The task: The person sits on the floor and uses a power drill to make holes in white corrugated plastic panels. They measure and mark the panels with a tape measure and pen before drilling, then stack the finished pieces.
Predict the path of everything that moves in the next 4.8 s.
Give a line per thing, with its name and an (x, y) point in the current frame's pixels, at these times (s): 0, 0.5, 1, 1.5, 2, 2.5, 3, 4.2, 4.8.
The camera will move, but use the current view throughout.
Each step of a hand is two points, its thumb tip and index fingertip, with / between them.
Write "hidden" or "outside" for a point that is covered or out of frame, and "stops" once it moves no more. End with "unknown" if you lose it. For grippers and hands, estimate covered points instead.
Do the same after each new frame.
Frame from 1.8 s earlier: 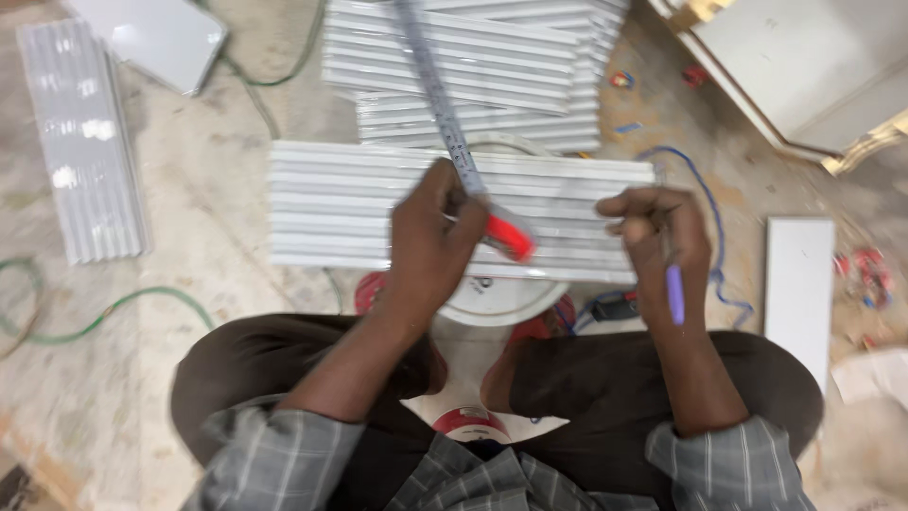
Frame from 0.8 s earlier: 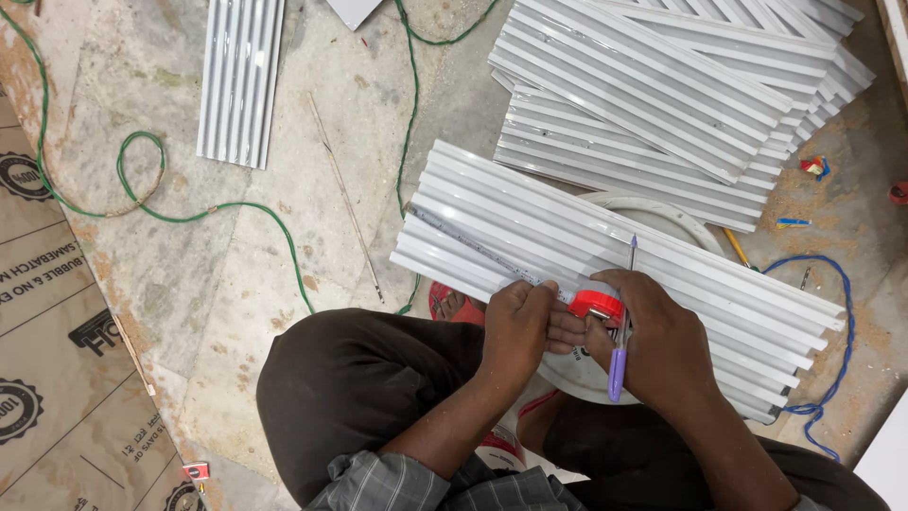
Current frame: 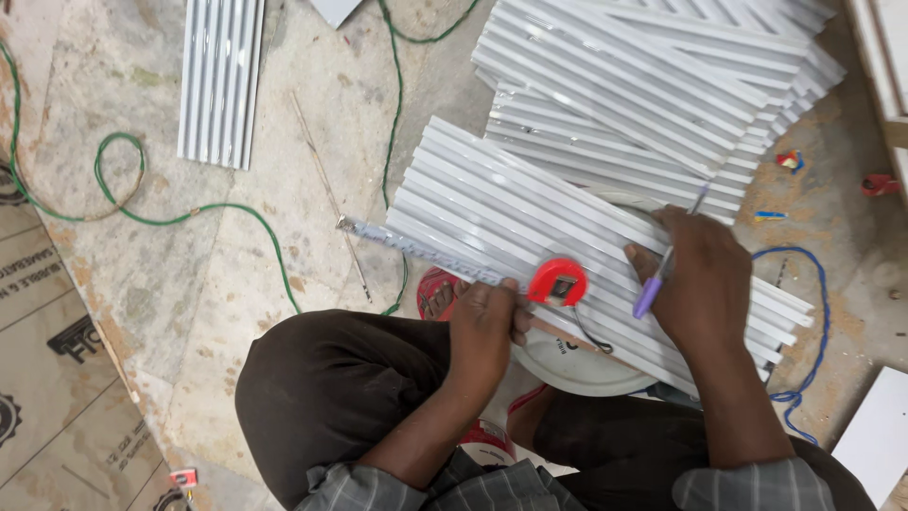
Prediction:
red tape measure: (558, 282) (534, 314) (567, 316) (561, 232) (603, 218) (716, 306) (708, 309) (715, 320) (715, 323)
purple-capped pen: (667, 258) (642, 253) (771, 265) (665, 357) outside (865, 370) (863, 372) outside (852, 398)
white corrugated panel: (589, 263) (575, 254) (694, 170) (734, 258) (634, 276) (601, 287) stops
left hand: (511, 281)/(528, 308) (487, 295)/(486, 275) (539, 268)/(532, 271) (619, 212)/(593, 212) (626, 228)/(614, 217) (731, 311)/(715, 305) (710, 314)/(710, 307) (696, 322)/(703, 316) (694, 313)/(701, 312)
right hand: (627, 248)/(659, 215) (607, 257)/(633, 212) (730, 227)/(758, 214) (645, 320)/(679, 295) outside (843, 350)/(857, 330) (840, 352)/(845, 337) (831, 373)/(835, 365) (790, 371)/(799, 361)

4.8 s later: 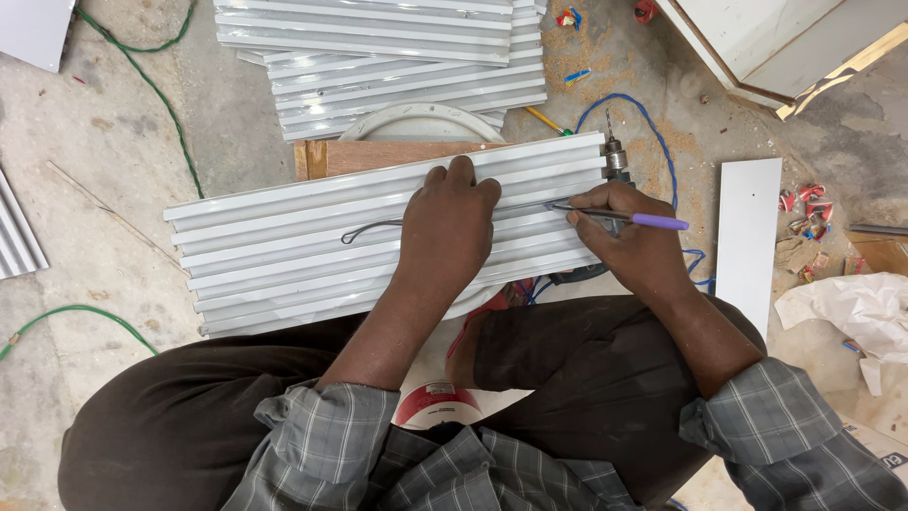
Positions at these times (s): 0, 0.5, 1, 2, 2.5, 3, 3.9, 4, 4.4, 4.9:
red tape measure: (497, 212) (501, 210) (502, 211) (499, 215) (499, 215) (498, 215) (501, 213) (500, 212) (455, 231) (539, 315)
purple-capped pen: (621, 216) (646, 205) (743, 183) (621, 220) (618, 220) (618, 215) (648, 212) (709, 212) (652, 200) (584, 255)
left hand: (477, 213)/(481, 209) (472, 215)/(487, 202) (484, 225)/(485, 209) (481, 221)/(482, 213) (483, 223)/(483, 212) (483, 223)/(482, 212) (482, 217)/(484, 210) (483, 210)/(485, 207) (463, 177)/(449, 162) outside/(628, 488)
right hand: (572, 219)/(577, 206) (587, 215)/(593, 206) (687, 170)/(688, 161) (570, 222)/(574, 208) (569, 222)/(572, 210) (567, 220)/(572, 208) (589, 213)/(592, 208) (638, 185)/(633, 181) (605, 202)/(637, 165) (558, 247)/(570, 223)

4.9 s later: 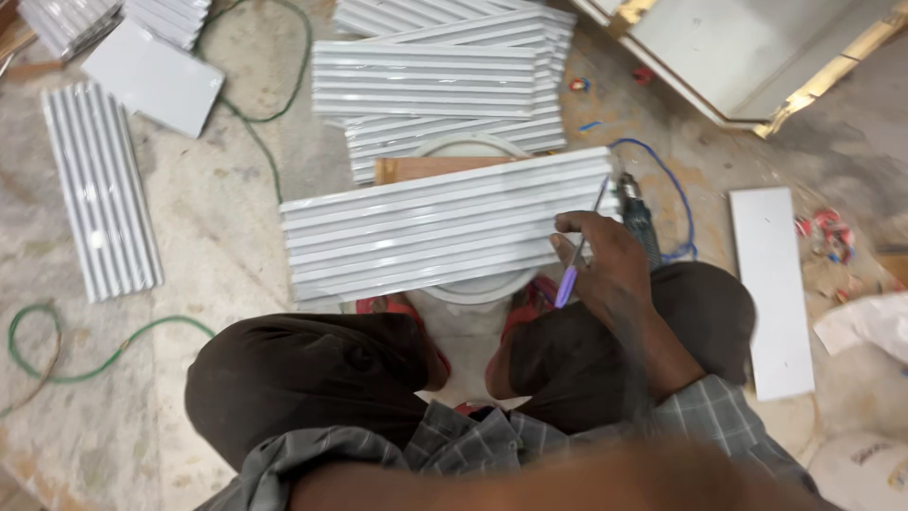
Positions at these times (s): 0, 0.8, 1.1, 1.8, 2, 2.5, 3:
red tape measure: (535, 291) (696, 443) (730, 466) (564, 315) (430, 293) (427, 332) (506, 321)
purple-capped pen: (579, 253) outside outside (839, 379) (750, 233) (622, 218) (549, 305)
white corrugated panel: hidden outside outside (669, 217) (459, 194) (431, 217) (436, 213)
left hand: (618, 460)/(613, 441) (749, 423)/(755, 412) (792, 447)/(792, 436) (606, 246)/(582, 226) (427, 229)/(435, 231) (430, 252)/(455, 296) (525, 233)/(497, 208)
right hand: (556, 246)/(566, 225) outside outside (802, 364)/(840, 350) (707, 217)/(748, 195) (611, 212)/(628, 188) (516, 320)/(512, 283)

